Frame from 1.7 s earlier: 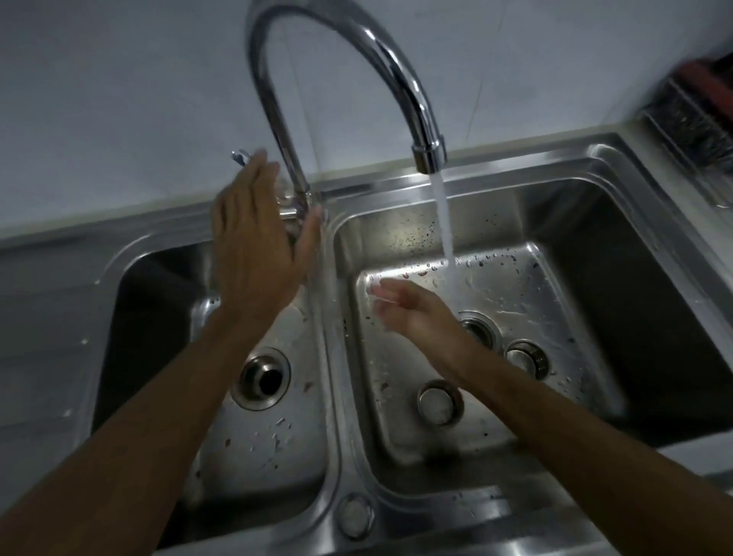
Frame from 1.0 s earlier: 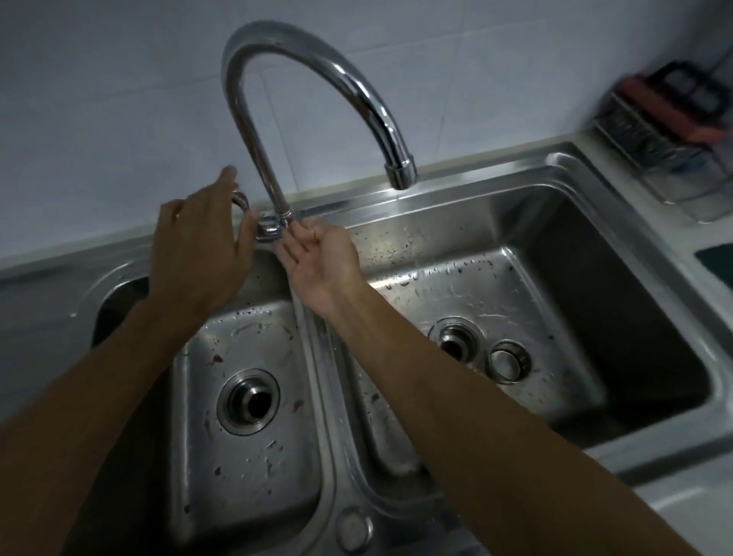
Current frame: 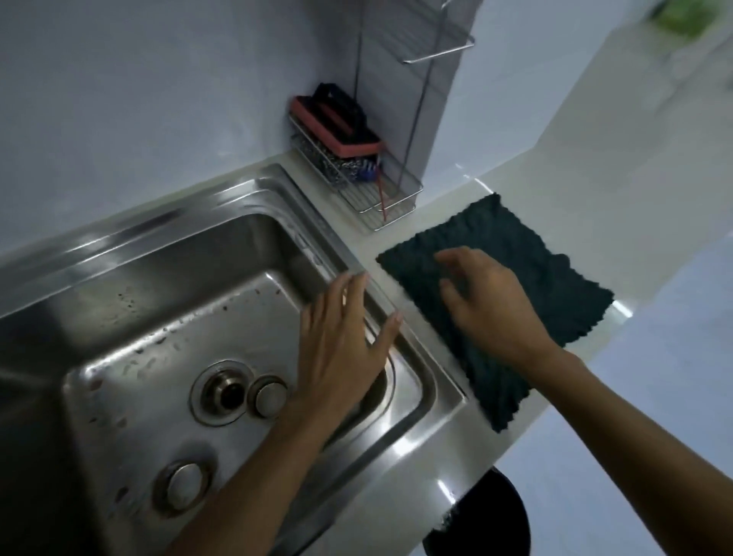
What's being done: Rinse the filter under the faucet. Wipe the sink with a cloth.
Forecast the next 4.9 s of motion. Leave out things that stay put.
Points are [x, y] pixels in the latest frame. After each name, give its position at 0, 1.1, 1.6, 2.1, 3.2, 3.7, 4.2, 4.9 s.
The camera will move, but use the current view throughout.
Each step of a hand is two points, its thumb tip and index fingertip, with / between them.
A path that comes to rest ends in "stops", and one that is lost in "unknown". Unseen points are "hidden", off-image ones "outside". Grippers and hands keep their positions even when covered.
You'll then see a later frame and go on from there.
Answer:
dark green cloth: [504, 287] [147, 410] [156, 442] [125, 366] [334, 348] [294, 405] [244, 477] [286, 361]
round metal sink filter: [269, 398] [269, 398] [269, 398] [269, 398] [269, 398] [218, 401] [154, 404] [154, 404]
left hand: [398, 311]/[364, 274] outside outside outside outside [6, 486]/outside [12, 482]/outside [12, 485]/outside
right hand: [442, 282]/[436, 256] [77, 440]/[50, 432] outside/[98, 506] [80, 429]/[89, 393] [342, 401]/[323, 372] unknown

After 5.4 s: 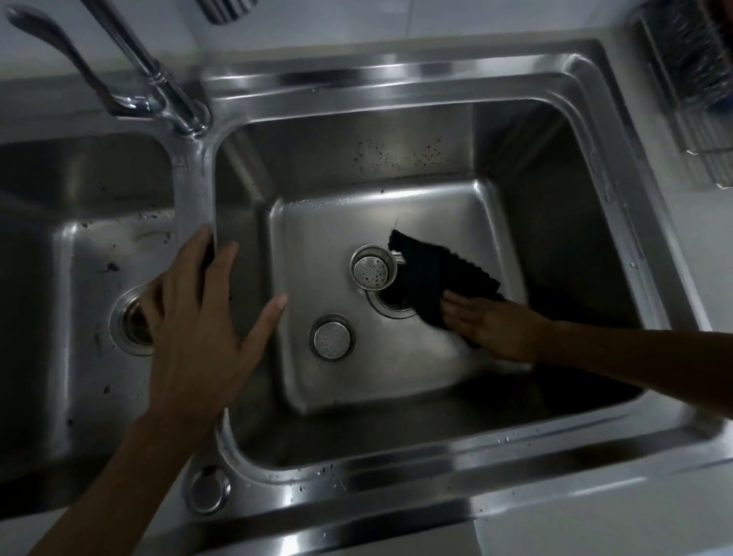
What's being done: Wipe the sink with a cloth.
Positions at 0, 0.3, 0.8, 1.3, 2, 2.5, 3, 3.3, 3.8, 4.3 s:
dark green cloth: [438, 277] [377, 353] [361, 360] [441, 250] [520, 320] [390, 386] [274, 446] [203, 365] [194, 281] outside
left hand: [276, 296]/[226, 245] [278, 294]/[227, 246] [275, 299]/[230, 247] [275, 300]/[229, 248] [277, 300]/[229, 250] [297, 313]/[251, 261] [267, 305]/[231, 259] [125, 371]/[102, 319] outside outside
right hand: [477, 330]/[451, 316] [405, 384]/[379, 382] [401, 386]/[373, 385] [453, 273]/[440, 236] [499, 354]/[500, 348] [368, 413]/[366, 400] [267, 444]/[274, 455] [213, 405]/[185, 376] [204, 308]/[197, 276] outside

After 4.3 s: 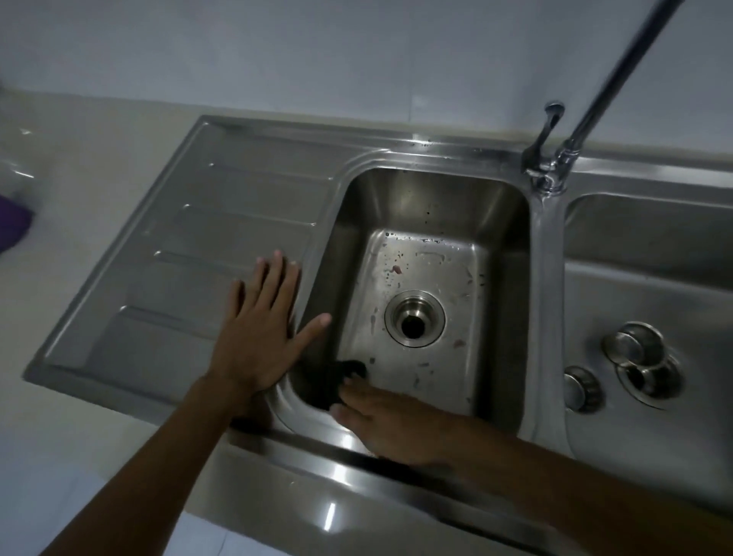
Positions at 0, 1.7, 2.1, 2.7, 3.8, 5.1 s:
dark green cloth: [348, 376] hidden [400, 218] [376, 383] [371, 363] [408, 252]
left hand: [322, 314]/[290, 260] [324, 285]/[306, 242] stops

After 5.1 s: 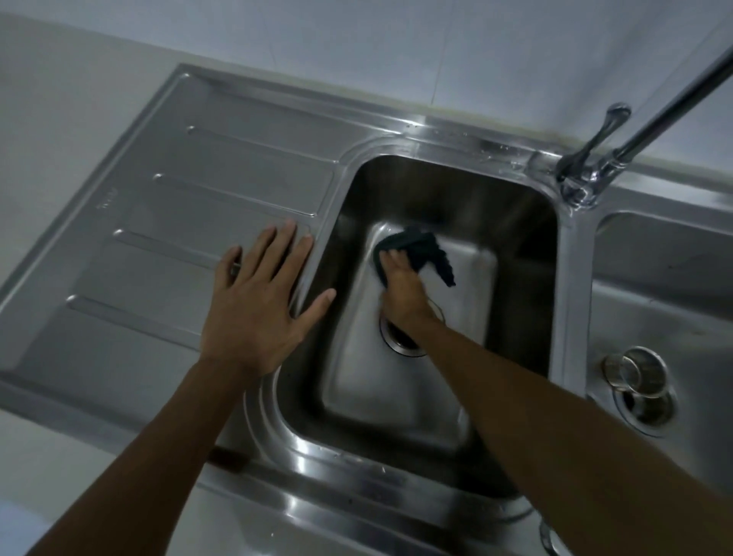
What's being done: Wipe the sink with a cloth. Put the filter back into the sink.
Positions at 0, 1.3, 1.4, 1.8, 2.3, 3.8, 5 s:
dark green cloth: [412, 252] [321, 394] [353, 409] [481, 312] [453, 417] outside outside
round metal sink filter: [636, 371] [636, 371] [636, 371] [636, 371] [636, 371] [636, 371] [645, 401]
left hand: [324, 288]/[301, 236] [319, 284]/[304, 240] [319, 284]/[304, 240] [321, 287]/[303, 240] [334, 311]/[304, 258] outside [656, 436]/[653, 368]
right hand: [392, 292]/[384, 250] [353, 425]/[344, 424] [389, 454]/[396, 459] [540, 342]/[542, 337] [507, 465]/[508, 469] outside [672, 433]/[686, 385]

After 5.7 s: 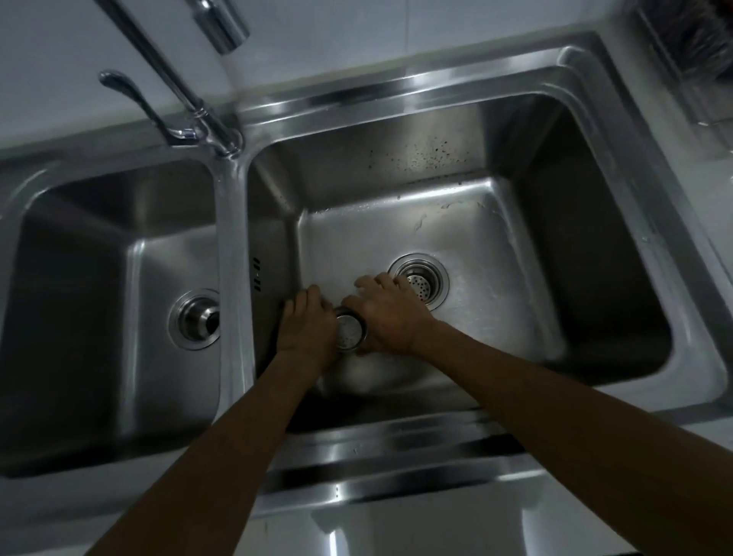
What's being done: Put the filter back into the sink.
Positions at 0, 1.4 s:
round metal sink filter: [347, 330] [183, 321]
left hand: [339, 339]/[326, 301] [190, 338]/[174, 298]
right hand: [355, 348]/[347, 298] [187, 339]/[188, 296]

